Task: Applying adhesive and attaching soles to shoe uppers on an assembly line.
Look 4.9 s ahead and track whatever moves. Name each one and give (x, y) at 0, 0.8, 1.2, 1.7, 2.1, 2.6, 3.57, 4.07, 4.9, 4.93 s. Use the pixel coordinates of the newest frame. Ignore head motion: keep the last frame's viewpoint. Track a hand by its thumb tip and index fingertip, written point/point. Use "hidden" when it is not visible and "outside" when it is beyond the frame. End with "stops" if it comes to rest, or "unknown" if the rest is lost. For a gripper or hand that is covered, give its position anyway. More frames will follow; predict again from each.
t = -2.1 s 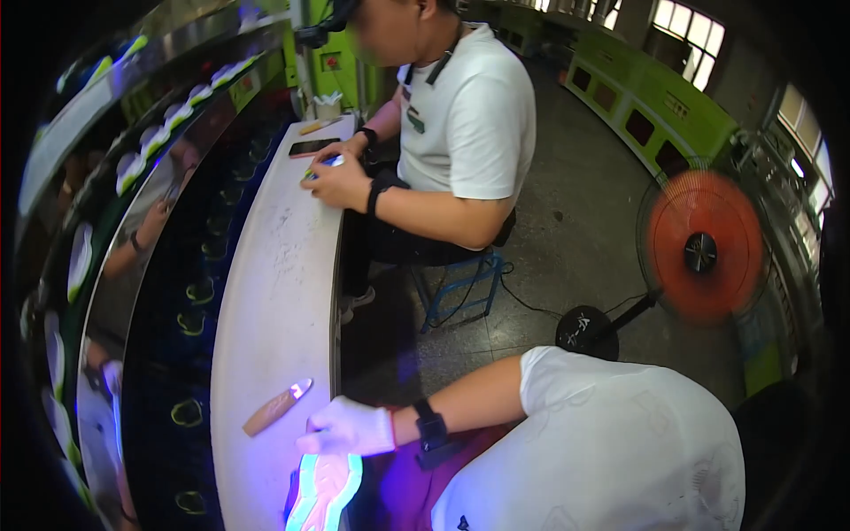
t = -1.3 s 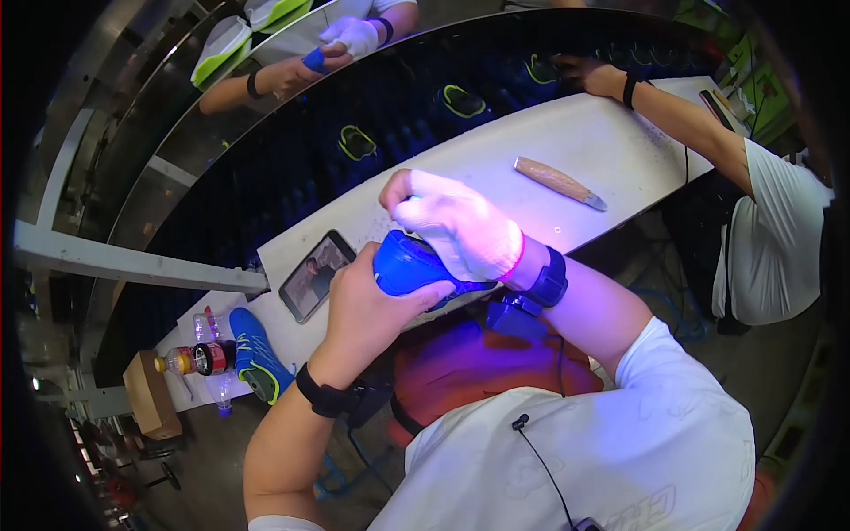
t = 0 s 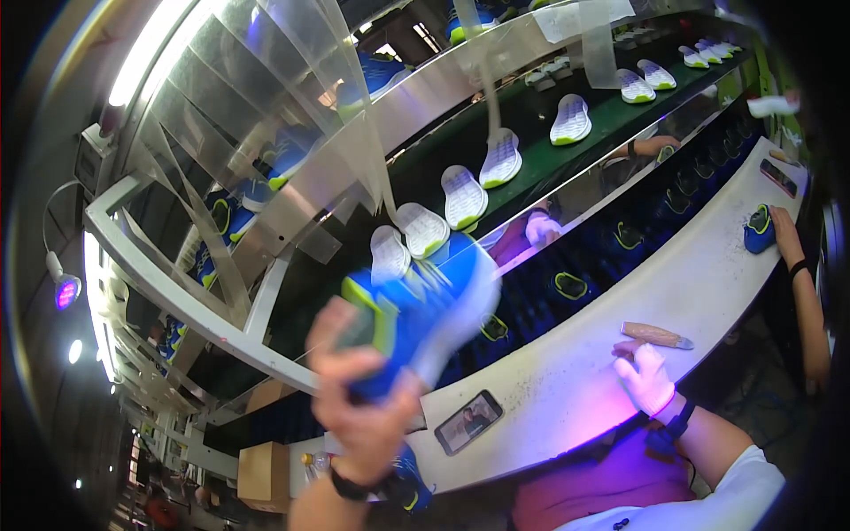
blue shoe upper: (495, 331) (495, 331) (495, 331) (495, 331) (457, 340) (555, 401) (569, 413) (581, 421) (567, 424) (566, 424)
white and lime sole: (388, 252) (380, 257) (448, 211) (601, 377) (602, 381) (616, 381) (615, 440) (597, 460) (563, 472) (559, 472)
left hand: (410, 360)/(387, 348) (396, 289)/(384, 262) (458, 245)/(455, 228) (559, 354)/(549, 336) (478, 332)/(468, 333) (539, 405)/(550, 401) (582, 438)/(570, 433) (586, 469)/(560, 464) (540, 455)/(547, 445) (540, 455)/(544, 444)
right hand: (618, 370)/(620, 355) (610, 372)/(616, 366) (605, 380)/(613, 373) (619, 365)/(625, 349) (617, 365)/(616, 358) (627, 409)/(631, 386) (616, 447)/(631, 423) (596, 462)/(612, 444) (582, 469)/(591, 445) (581, 468)/(589, 445)

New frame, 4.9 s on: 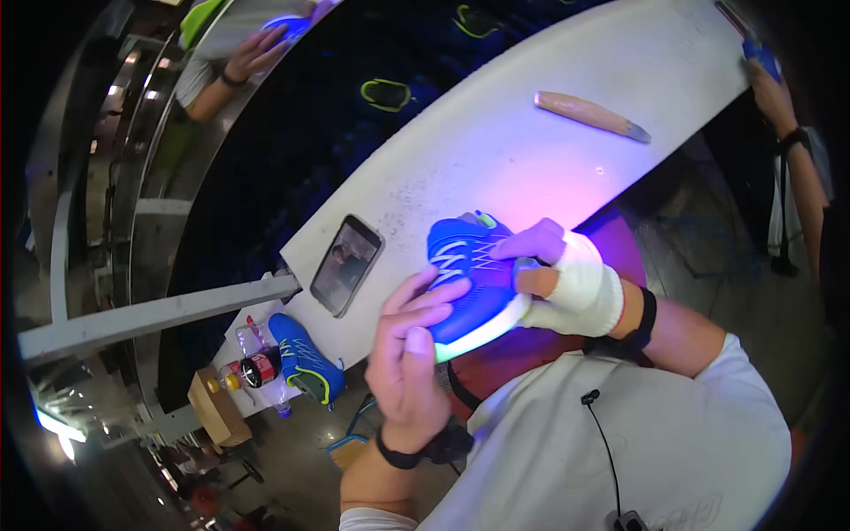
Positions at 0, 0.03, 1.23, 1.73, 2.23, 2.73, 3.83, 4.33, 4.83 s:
blue shoe upper: (467, 276) (465, 276) (491, 258) (519, 250) (550, 223) (462, 239) (475, 194) (511, 262) (465, 283)
white and lime sole: (483, 332) (479, 332) (516, 305) (572, 307) (585, 284) (553, 214) hidden (539, 310) (503, 322)
left hand: (435, 339)/(444, 309) (435, 340)/(439, 307) (493, 328)/(475, 263) (568, 308)/(533, 299) (596, 289)/(546, 266) (510, 272)/(481, 199) (515, 233)/(443, 186) (485, 320)/(504, 239) (496, 338)/(430, 261)
right hand: (509, 319)/(515, 288) (508, 317)/(512, 287) (527, 321)/(558, 251) (551, 351)/(540, 273) (588, 310)/(605, 261) (623, 152)/(580, 179) (444, 169)/(444, 158) (555, 382)/(523, 220) (511, 331)/(507, 203)

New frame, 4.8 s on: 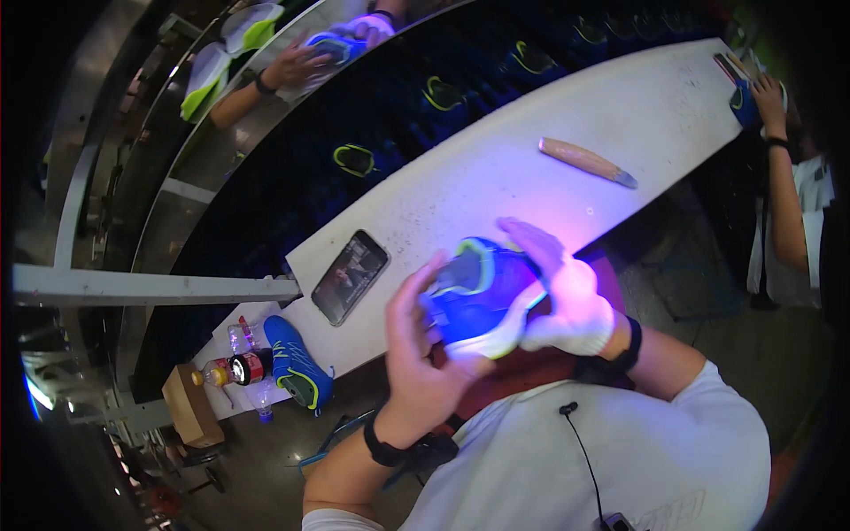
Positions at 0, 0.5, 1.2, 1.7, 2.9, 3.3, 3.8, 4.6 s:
blue shoe upper: (475, 289) (514, 237) (512, 234) (515, 249) hidden hidden hidden hidden
white and lime sole: (502, 332) (547, 269) (540, 274) (545, 281) hidden hidden hidden hidden
wooden-handled scraper tool: (586, 162) (569, 151) (597, 169) (563, 133) (583, 158) stops
left hand: (497, 343)/(443, 271) (527, 263)/(554, 201) (553, 284)/(532, 204) (556, 282)/(529, 214) (410, 368)/(374, 349) (422, 403)/(408, 389) (534, 463)/(559, 425) unknown
right hand: (506, 344)/(512, 229) (570, 170)/(574, 141) (610, 138)/(568, 157) (558, 148)/(563, 138) unknown

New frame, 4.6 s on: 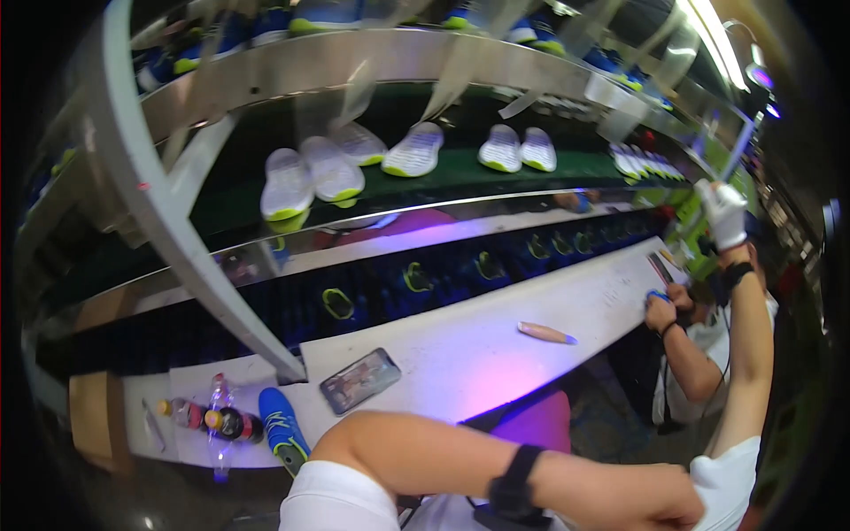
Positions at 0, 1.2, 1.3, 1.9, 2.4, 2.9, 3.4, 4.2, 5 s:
blue shoe upper: (339, 307) (320, 311) (300, 314) (452, 380) (440, 384) (463, 389) (486, 382) (490, 404) (459, 411)
white and lime sole: (287, 186) (530, 150) (519, 140) (495, 148) (495, 148) (495, 148) (495, 148) hidden hidden
white and lime sole: (332, 170) (571, 160) (563, 148) (551, 155) (551, 155) (551, 155) hidden hidden hidden
white and lime sole: (359, 143) (600, 184) (588, 174) (587, 169) (587, 169) (587, 169) hidden hidden hidden
white and lime sole: (414, 150) (612, 164) (615, 176) (592, 272) (551, 280) (463, 382) (545, 358) (504, 434) (444, 450)
left hand: outside (328, 301)/(300, 298) (315, 300)/(287, 301) (425, 403)/(452, 382) (448, 422)/(465, 402) (454, 399)/(437, 377) (480, 393)/(467, 379) (501, 443)/(473, 432) (456, 453)/(443, 427)
right hand: (701, 183)/(707, 194) (492, 175)/(489, 156) (496, 170)/(494, 155) (590, 244)/(591, 233) (555, 292)/(550, 284) (491, 423)/(481, 399) (555, 360)/(552, 353) (506, 436)/(524, 418) (466, 442)/(478, 419)

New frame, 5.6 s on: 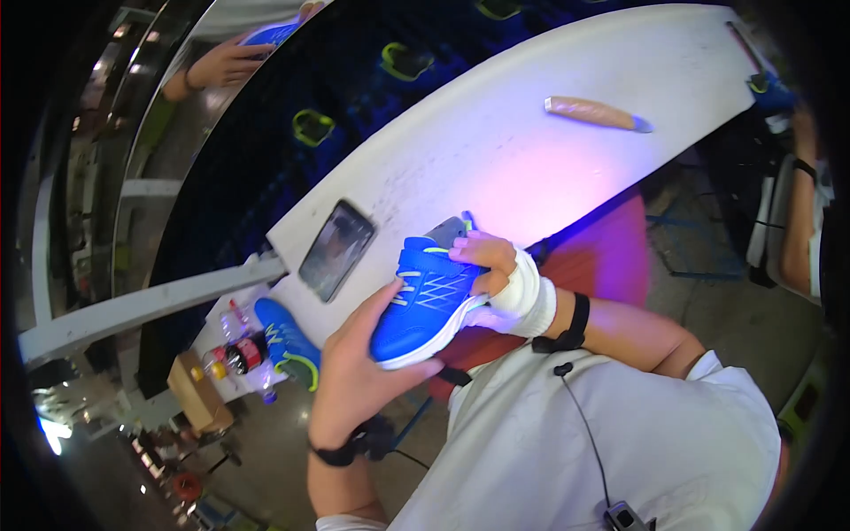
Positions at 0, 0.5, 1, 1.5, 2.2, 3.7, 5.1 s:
blue shoe upper: (425, 299) (487, 266) (512, 236) (417, 273) (506, 197) hidden hidden
blue shoe upper: (315, 129) (315, 129) (315, 129) (315, 129) (315, 129) (268, 198) (474, 236)
white and lime sole: outside outside outside outside outside outside (535, 276)
white and lime sole: (438, 339) (499, 328) (520, 272) (380, 312) hidden hidden hidden
left hand: (421, 346)/(395, 288) (521, 306)/(494, 292) (508, 284)/(482, 253) (497, 283)/(446, 202) (512, 235)/(437, 195) (296, 162)/(286, 176) (493, 273)/(461, 256)
right hand: (457, 323)/(474, 296) (513, 345)/(512, 284) (591, 253)/(591, 221) (450, 255)/(443, 197) (453, 158)/(439, 159) unknown

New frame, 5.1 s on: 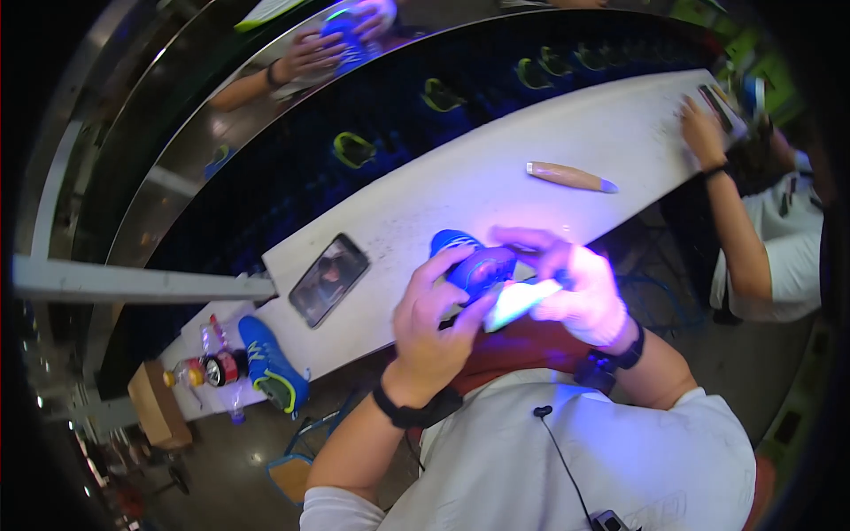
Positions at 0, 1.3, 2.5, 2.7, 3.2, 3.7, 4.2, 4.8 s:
blue shoe upper: (471, 265) (445, 299) (510, 287) (510, 279) (526, 262) (446, 281) (426, 251) (506, 286)
white and lime sole: (521, 303) (491, 310) (508, 307) (538, 286) (547, 255) (403, 254) (489, 239) (617, 220)
left hand: (485, 298)/(463, 277) (459, 370)/(420, 326) (510, 340)/(492, 313) (534, 333)/(513, 322) (502, 317)/(484, 285) (498, 317)/(435, 238) (463, 262)/(410, 240) (503, 314)/(486, 253)
right hand: (529, 316)/(540, 287) (463, 351)/(474, 322) (518, 362)/(518, 296) (526, 346)/(527, 280) (571, 276)/(570, 250) (450, 290)/(436, 243) (401, 201)/(402, 210) (538, 298)/(478, 221)

